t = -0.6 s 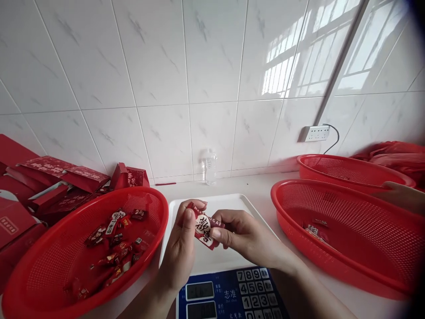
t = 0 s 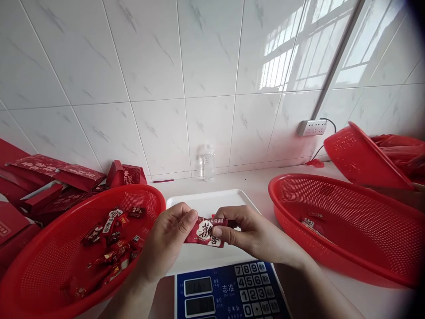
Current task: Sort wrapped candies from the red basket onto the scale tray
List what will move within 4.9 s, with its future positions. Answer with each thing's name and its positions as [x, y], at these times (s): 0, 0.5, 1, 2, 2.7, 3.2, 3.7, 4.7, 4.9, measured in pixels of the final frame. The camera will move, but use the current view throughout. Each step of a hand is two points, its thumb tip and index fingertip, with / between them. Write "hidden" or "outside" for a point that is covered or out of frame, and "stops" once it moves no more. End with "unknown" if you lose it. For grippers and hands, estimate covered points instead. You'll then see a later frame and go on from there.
dark red candy with cream calligraphy label: [206, 231] [208, 236] [207, 235] [213, 220] [204, 224] [213, 235] [206, 236] [203, 220] [210, 224]
left hand: [194, 208]/[190, 231] [195, 209]/[189, 237] [194, 211]/[189, 237] [209, 219]/[213, 221] [194, 237]/[202, 249] [204, 236]/[193, 255] [206, 240]/[195, 259] [220, 258]/[220, 271] [165, 220]/[167, 219]
right hand: [207, 230]/[217, 242] [214, 234]/[223, 247] [211, 228]/[224, 245] [214, 217]/[222, 230] [205, 224]/[212, 236] [206, 238]/[200, 235] [214, 237]/[209, 243] [214, 229]/[206, 229] [216, 225]/[206, 220]

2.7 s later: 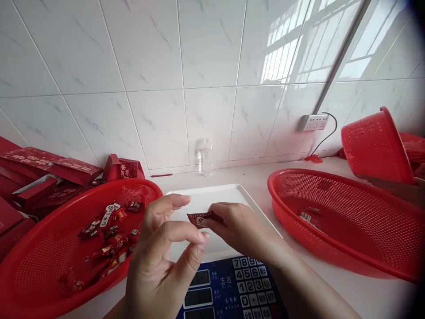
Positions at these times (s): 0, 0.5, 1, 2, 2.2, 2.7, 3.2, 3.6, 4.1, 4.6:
dark red candy with cream calligraphy label: [203, 219] [212, 229] [205, 230] [204, 213] [210, 215] stops
long red candy with polka-dot ends: hidden hidden hidden hidden hidden hidden hidden hidden [120, 207] [179, 200]
left hand: [193, 233]/[201, 246] [202, 232]/[192, 252] [205, 235]/[194, 255] [219, 254]/[219, 267] [163, 214]/[165, 214] [128, 248]/[130, 239] [134, 233]/[136, 224] unknown
right hand: [204, 219]/[211, 231] [204, 232]/[199, 229] [212, 231]/[207, 237] [212, 224]/[204, 223] [214, 220]/[205, 214] [215, 223]/[204, 215] [215, 226]/[203, 216] [215, 227]/[202, 215] [214, 227]/[202, 217] [198, 221]/[192, 190]

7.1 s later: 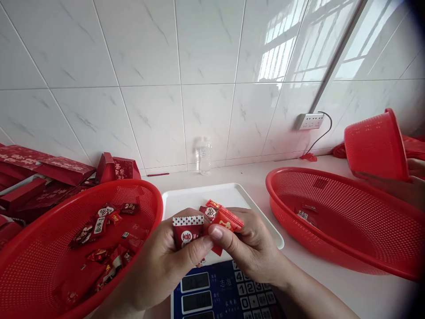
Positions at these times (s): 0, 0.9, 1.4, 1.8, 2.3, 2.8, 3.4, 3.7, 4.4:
orange-red candy with gold lettering: [226, 222] [212, 217] [208, 226] [216, 229] stops
long red candy with polka-dot ends: [188, 233] [173, 224] [171, 217] [199, 226] [210, 217] [217, 214] [219, 222] [220, 223] [230, 189]
left hand: [216, 233]/[214, 247] [192, 208]/[191, 224] [182, 194]/[188, 213] [219, 233]/[213, 227] [214, 221]/[208, 223] [214, 223]/[210, 226] [200, 217]/[201, 240] [200, 219]/[200, 242] [187, 197]/[194, 211]
right hand: [207, 228]/[225, 257] [217, 197]/[225, 222] [215, 209]/[216, 220] [204, 217]/[200, 215] [210, 202]/[214, 209] [212, 205]/[222, 215] [227, 202]/[236, 228] [227, 207]/[237, 232] [237, 183]/[241, 197]

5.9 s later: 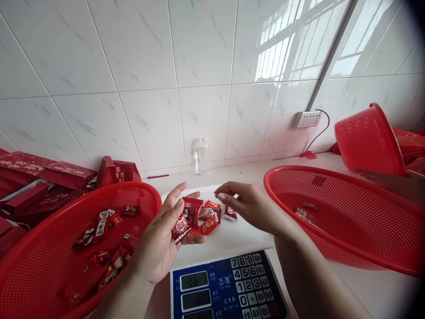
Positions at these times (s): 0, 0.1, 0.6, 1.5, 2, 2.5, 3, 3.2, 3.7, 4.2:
small dark red candy with black print: [193, 210] [195, 214] hidden [221, 195] [220, 201] [215, 202] stops
small red candy with round white logo: [181, 225] [183, 230] [188, 234] [182, 229] [183, 229] [183, 230] [183, 229] [183, 228] [193, 238] [228, 223]
left hand: [184, 197]/[186, 183] [187, 199]/[187, 183] [195, 202]/[198, 189] [194, 201]/[194, 191] [194, 201]/[194, 192] [195, 201]/[195, 192] [192, 200]/[194, 191] [188, 196]/[193, 190] [186, 198]/[188, 186] [172, 191]/[179, 182]
right hand: [216, 194]/[215, 199] [210, 199]/[211, 207] [205, 209]/[209, 219] [228, 191]/[224, 197] [223, 199]/[217, 198] [220, 208]/[210, 210] [226, 210]/[217, 212] [220, 205]/[211, 204] [193, 230]/[192, 238] [228, 209]/[226, 218]

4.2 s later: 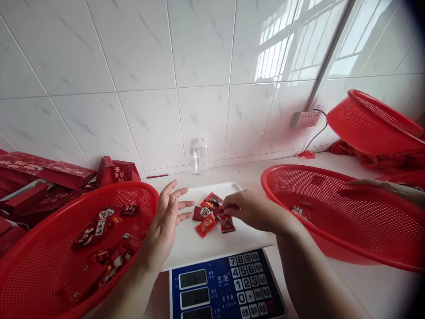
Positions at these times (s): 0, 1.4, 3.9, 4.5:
small red candy with round white logo: [227, 222] [207, 225] stops
dark red candy with gold emblem: hidden hidden [154, 219] [192, 218]
left hand: [171, 191]/[178, 181] [135, 191]/[157, 175] [158, 220]/[157, 216] [196, 224]/[196, 203]
right hand: [227, 208]/[224, 217] [204, 202]/[198, 193] unknown

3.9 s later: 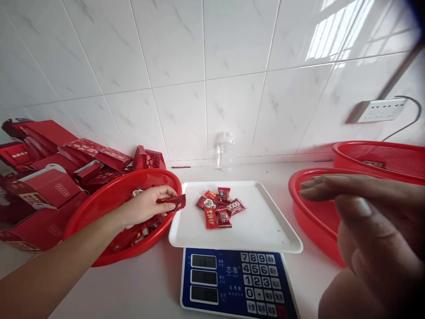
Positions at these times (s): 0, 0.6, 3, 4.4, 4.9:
dark red candy with gold emblem: [174, 202] [208, 208] [200, 207] [204, 202] [257, 183]
left hand: [177, 203]/[177, 201] [210, 213]/[213, 195] [175, 254]/[183, 248] [177, 253]/[185, 248] unknown

